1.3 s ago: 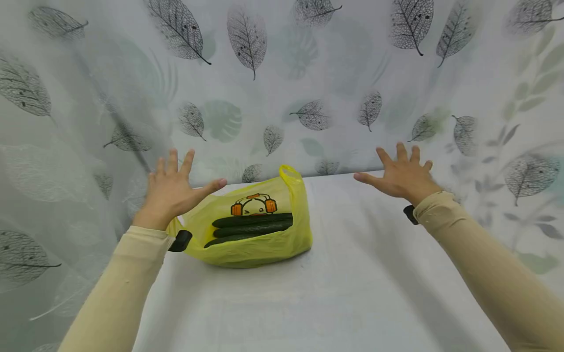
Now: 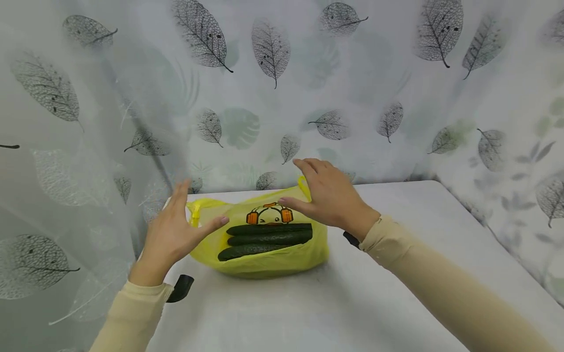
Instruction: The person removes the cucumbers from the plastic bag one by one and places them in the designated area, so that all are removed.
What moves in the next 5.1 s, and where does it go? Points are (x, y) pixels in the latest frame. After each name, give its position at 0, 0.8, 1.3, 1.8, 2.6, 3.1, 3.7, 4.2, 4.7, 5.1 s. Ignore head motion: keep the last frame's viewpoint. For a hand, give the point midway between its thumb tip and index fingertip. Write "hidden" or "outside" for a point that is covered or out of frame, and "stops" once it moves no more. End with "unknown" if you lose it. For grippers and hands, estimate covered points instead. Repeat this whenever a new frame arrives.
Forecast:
long green cucumber: hidden hidden hidden (255, 264) (255, 264) (260, 266) (264, 270) (263, 264) (262, 252) (260, 240)
left hand: (206, 199) (197, 224) (213, 245) (214, 252) (214, 253) (212, 252) (213, 254) (209, 253) stops
right hand: (291, 182) (253, 212) (251, 234) (258, 254) (265, 261) (271, 265) (270, 270) (272, 263) (275, 249) (271, 241)

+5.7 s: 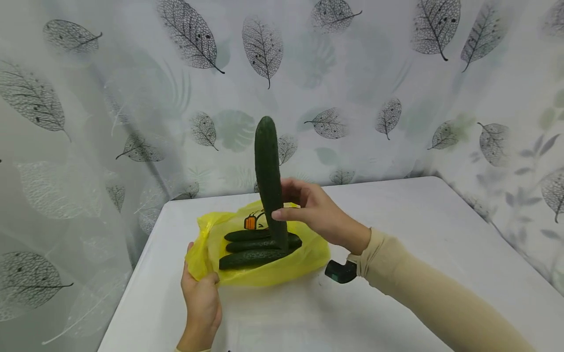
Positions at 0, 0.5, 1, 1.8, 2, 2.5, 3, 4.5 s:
long green cucumber: (271, 184) (311, 144) (330, 156) (370, 201) (377, 207) (387, 213) stops
right hand: (272, 203) (303, 162) (335, 170) (371, 202) (377, 208) (388, 213) (390, 214) (373, 214)

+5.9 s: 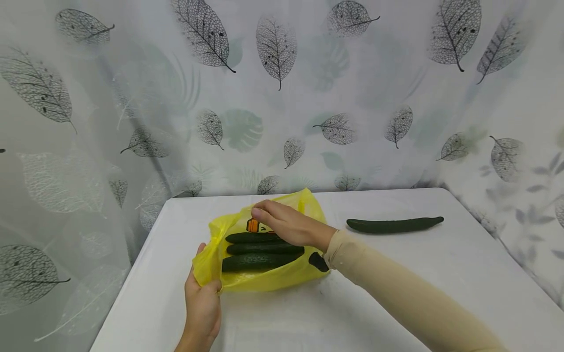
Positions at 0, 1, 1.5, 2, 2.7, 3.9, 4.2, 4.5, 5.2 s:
long green cucumber: (262, 261) (263, 262) (264, 267) (265, 267) (268, 257) (299, 191) (322, 164) (345, 152) (348, 186)
right hand: (255, 211) (260, 253) (265, 266) (270, 268) (275, 259) (300, 198) (317, 174) (338, 159) (353, 193)

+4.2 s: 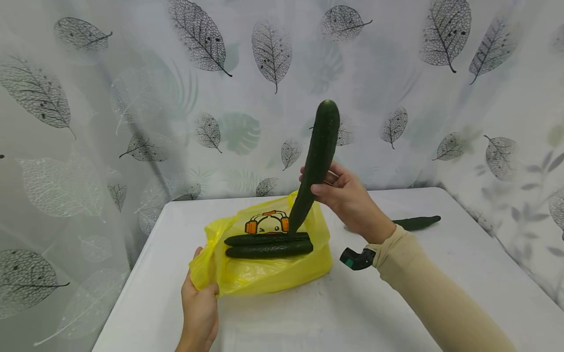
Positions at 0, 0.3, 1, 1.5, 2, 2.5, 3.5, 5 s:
long green cucumber: (317, 164) (340, 152) (344, 186) (368, 208) (386, 228) (397, 236) stops
right hand: (312, 175) (333, 159) (348, 193) (367, 211) (385, 228) (395, 238) (399, 239) (281, 228)

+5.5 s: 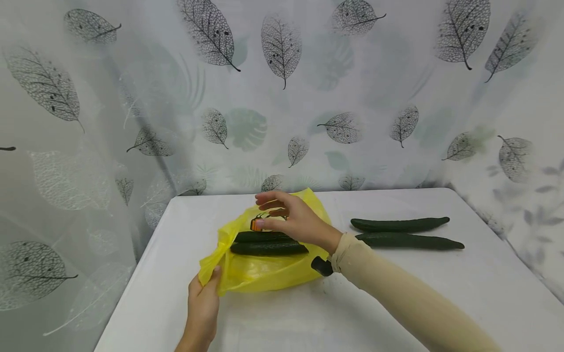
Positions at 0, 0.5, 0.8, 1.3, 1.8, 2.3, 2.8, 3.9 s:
green cucumber: (269, 248) (269, 248) (269, 248) (269, 249) (269, 251) (271, 257) (270, 255) (281, 210)
right hand: (259, 212) (259, 222) (264, 230) (269, 242) (270, 250) (273, 259) (277, 257) (281, 219)

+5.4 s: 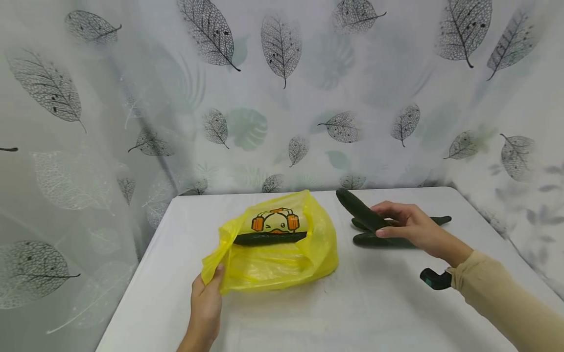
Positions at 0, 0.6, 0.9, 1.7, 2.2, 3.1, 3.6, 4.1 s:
green cucumber: (370, 218) (387, 241) (392, 245) (402, 250) stops
right hand: (375, 224) (387, 243) (393, 247) (399, 252) (400, 252) (395, 249) (360, 232) (309, 225)

